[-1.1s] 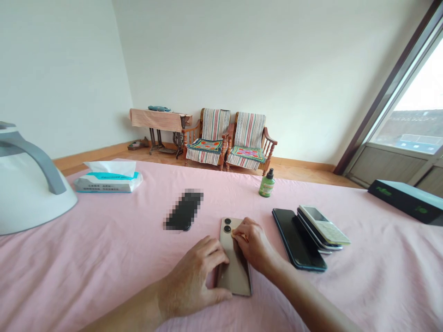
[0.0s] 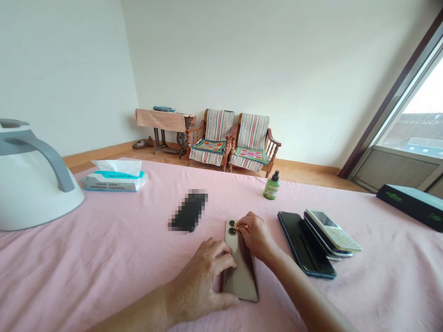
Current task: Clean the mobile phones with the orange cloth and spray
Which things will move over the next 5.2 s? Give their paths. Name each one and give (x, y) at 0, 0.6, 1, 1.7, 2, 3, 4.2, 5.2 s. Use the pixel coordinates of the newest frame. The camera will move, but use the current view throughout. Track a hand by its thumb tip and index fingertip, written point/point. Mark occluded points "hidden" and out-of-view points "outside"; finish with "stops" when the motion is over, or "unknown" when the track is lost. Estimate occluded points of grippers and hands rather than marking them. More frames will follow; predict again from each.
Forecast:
orange cloth: (239, 227) (240, 236) (238, 221) (233, 218) (229, 222) (230, 223) (251, 237) (225, 223)
left hand: (239, 312)/(239, 274) (240, 314)/(239, 274) (243, 316)/(241, 275) (243, 317)/(240, 275) (242, 315)/(240, 273) (241, 317)/(240, 273) (245, 316)/(244, 278) (240, 322)/(239, 280)
right hand: (242, 228)/(235, 231) (244, 235)/(236, 238) (240, 221)/(235, 224) (230, 217)/(228, 216) (235, 220)/(227, 226) (236, 223)/(227, 226) (256, 238)/(248, 245) (230, 221)/(220, 226)

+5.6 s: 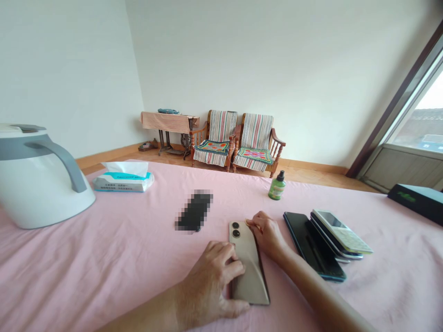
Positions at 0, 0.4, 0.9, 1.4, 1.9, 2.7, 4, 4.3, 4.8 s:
orange cloth: (251, 223) (241, 226) (240, 226) (239, 230) (236, 228) hidden (242, 227) (242, 228) (241, 223)
right hand: (252, 223)/(247, 231) (244, 227)/(235, 232) (244, 228)/(235, 233) (244, 230)/(236, 233) (243, 229)/(233, 232) (237, 229)/(232, 239) (246, 227)/(238, 229) (247, 228)/(238, 229) (245, 223)/(236, 225)

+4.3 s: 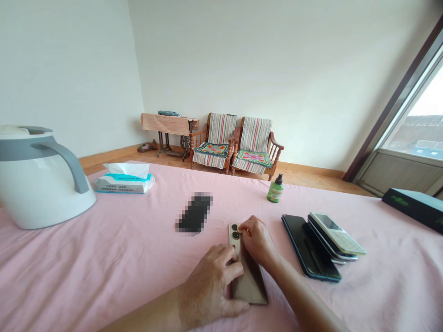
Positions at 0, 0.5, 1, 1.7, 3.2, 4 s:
orange cloth: (242, 230) (241, 224) (237, 222) (236, 222) (246, 230) (242, 231)
right hand: (246, 229)/(237, 231) (244, 225)/(236, 226) (232, 218)/(232, 213) (240, 223)/(231, 226) (248, 232)/(241, 234) (246, 232)/(238, 234)

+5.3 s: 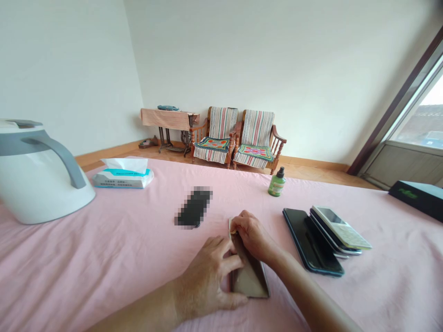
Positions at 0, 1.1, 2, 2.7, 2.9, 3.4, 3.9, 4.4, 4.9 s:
orange cloth: (234, 231) (237, 234) (235, 232) (232, 230) (231, 229) (236, 226) (241, 223) (237, 225) (237, 225)
right hand: (239, 228)/(232, 236) (244, 236)/(233, 242) (240, 233)/(230, 237) (239, 226)/(230, 232) (238, 225)/(230, 232) (238, 224)/(230, 231) (247, 224)/(238, 227) (243, 226)/(233, 228) (244, 226)/(234, 229)

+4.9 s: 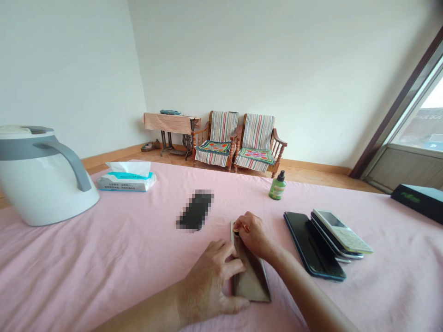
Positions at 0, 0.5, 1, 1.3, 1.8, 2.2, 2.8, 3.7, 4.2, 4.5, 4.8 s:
gold-backed smartphone: (248, 260) (248, 261) (247, 261) (247, 260) (247, 262) (249, 264) (254, 260) (237, 234) (230, 235) (245, 225) (290, 229)
orange cloth: (239, 228) (244, 229) (245, 236) (246, 237) (232, 230) (246, 245) (273, 273) (270, 273) (271, 272) (253, 282) (256, 284)
left hand: (247, 314)/(247, 275) (248, 315)/(248, 275) (251, 316)/(249, 274) (247, 316)/(248, 275) (247, 317)/(247, 278) (250, 314)/(250, 275) (248, 308)/(244, 262) (230, 269)/(235, 240) (223, 233)/(215, 237) (239, 229)/(232, 232) (283, 229)/(274, 232)
right hand: (245, 229)/(235, 232) (248, 231)/(239, 231) (246, 235)/(242, 237) (248, 237)/(242, 239) (237, 229)/(231, 237) (244, 242)/(234, 245) (261, 251)/(255, 252) (260, 241)/(255, 245) (253, 242)/(252, 248) (263, 286)/(251, 284) (267, 292)/(253, 286)

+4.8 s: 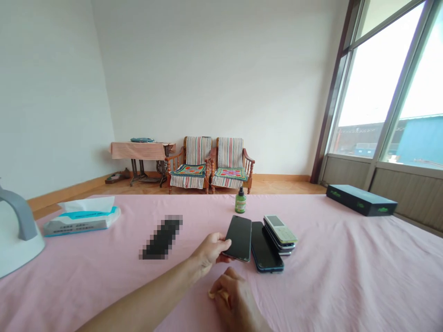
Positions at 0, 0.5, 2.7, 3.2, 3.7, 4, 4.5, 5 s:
gold-backed smartphone: (239, 237) (260, 241) (263, 245) stops
orange cloth: (215, 296) (215, 295) (218, 300) (219, 299) (231, 280) (231, 276) (229, 274) (213, 240)
black smartphone: (161, 238) (161, 238) (166, 240) (167, 237) (196, 248) (210, 269) stops
left hand: (236, 239)/(232, 243) (257, 274)/(260, 249) (165, 228)/(161, 226) (170, 224)/(167, 222) (198, 238)/(197, 237) (209, 255)/(208, 255) (205, 277)/(205, 252) (204, 292)/(204, 250)
right hand: (224, 301)/(211, 299) (221, 303)/(209, 298) (217, 299)/(210, 307) (217, 298)/(211, 305) (224, 277)/(218, 281) (227, 272)/(221, 273) (224, 269)/(221, 273) (215, 239)/(210, 244)

